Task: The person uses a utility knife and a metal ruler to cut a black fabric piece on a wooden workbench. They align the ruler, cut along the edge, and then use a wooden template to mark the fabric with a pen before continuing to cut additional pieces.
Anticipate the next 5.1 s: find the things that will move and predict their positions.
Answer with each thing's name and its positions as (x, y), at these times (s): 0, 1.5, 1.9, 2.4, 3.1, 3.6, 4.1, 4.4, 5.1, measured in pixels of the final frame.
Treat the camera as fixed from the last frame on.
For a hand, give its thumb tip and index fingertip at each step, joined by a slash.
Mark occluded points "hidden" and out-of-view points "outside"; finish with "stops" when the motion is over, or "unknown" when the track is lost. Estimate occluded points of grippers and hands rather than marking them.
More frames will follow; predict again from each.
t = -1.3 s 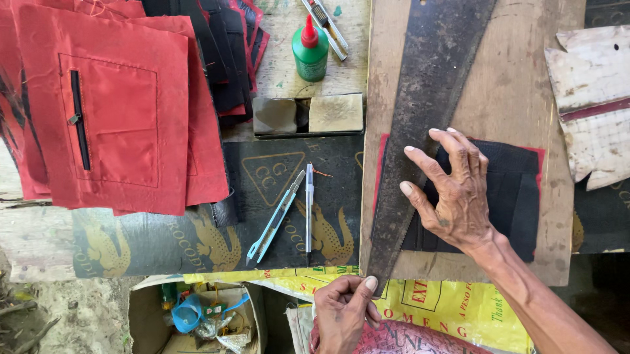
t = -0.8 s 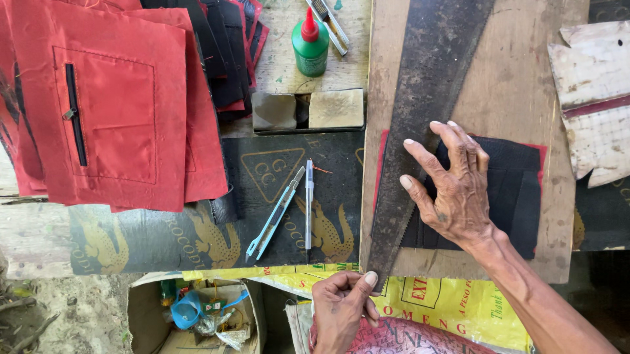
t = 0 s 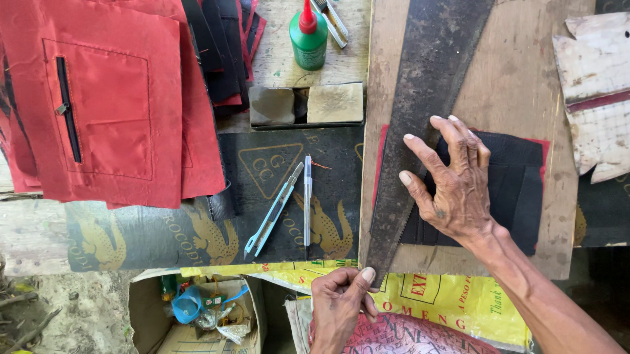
light blue utility knife: (274, 211) (254, 188) (333, 282) (335, 280) (337, 280) (319, 260) (365, 178) (368, 173) (372, 168)
left hand: (369, 271)/(372, 285) (262, 204)/(249, 191) (364, 270)/(359, 276) (361, 265)/(360, 270) (362, 264)/(362, 270) (328, 243)/(332, 232) (378, 160)/(383, 148) (382, 155)/(385, 145) (384, 150)/(384, 150)
right hand: (403, 176)/(409, 139) (387, 218)/(399, 141) (384, 221)/(398, 141) (384, 222)/(398, 142) (385, 222)/(394, 142) (386, 220)/(393, 134) stops

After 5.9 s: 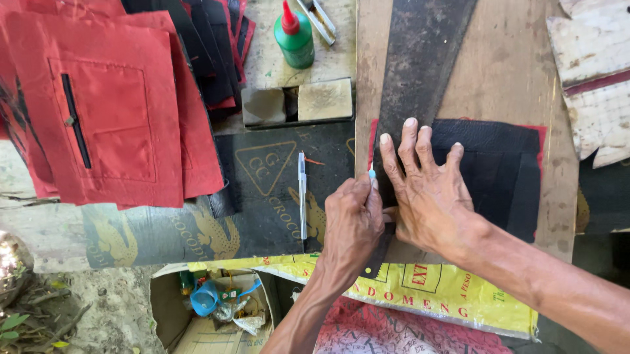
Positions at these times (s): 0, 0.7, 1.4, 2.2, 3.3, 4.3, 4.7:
rusty metal saw blade: (411, 98) (408, 100) (412, 100) (412, 97) (412, 92) (405, 82) (426, 85)
light blue utility knife: (371, 189) (362, 269) (372, 168) (373, 163) (368, 230) (324, 280) (373, 277)
black fabric piece with red lining: (463, 180) (463, 180) (463, 180) (463, 180) (463, 180) (464, 198) (439, 155)
left hand: (374, 185)/(374, 188) (363, 273)/(362, 248) (374, 157)/(377, 150) (376, 160)/(378, 161) (367, 230)/(369, 229) (344, 260)/(334, 245) (390, 260)/(382, 253)
right hand: (392, 216)/(386, 135) (380, 215)/(385, 133) (392, 220)/(385, 138) (393, 219)/(385, 137) (385, 214)/(388, 135) (486, 175)/(507, 145) (475, 179)/(487, 154)

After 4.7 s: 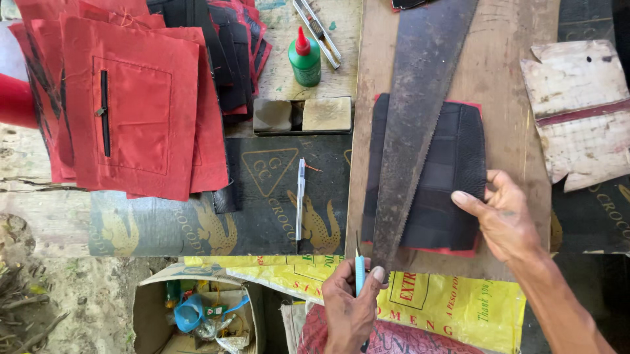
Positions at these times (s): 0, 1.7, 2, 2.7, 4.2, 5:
light blue utility knife: (361, 284) hidden hidden hidden (339, 292) (341, 294)
right hand: (458, 196)/(469, 175) outside outside (425, 125)/(430, 100) (385, 170)/(394, 127) (382, 173)/(393, 130)

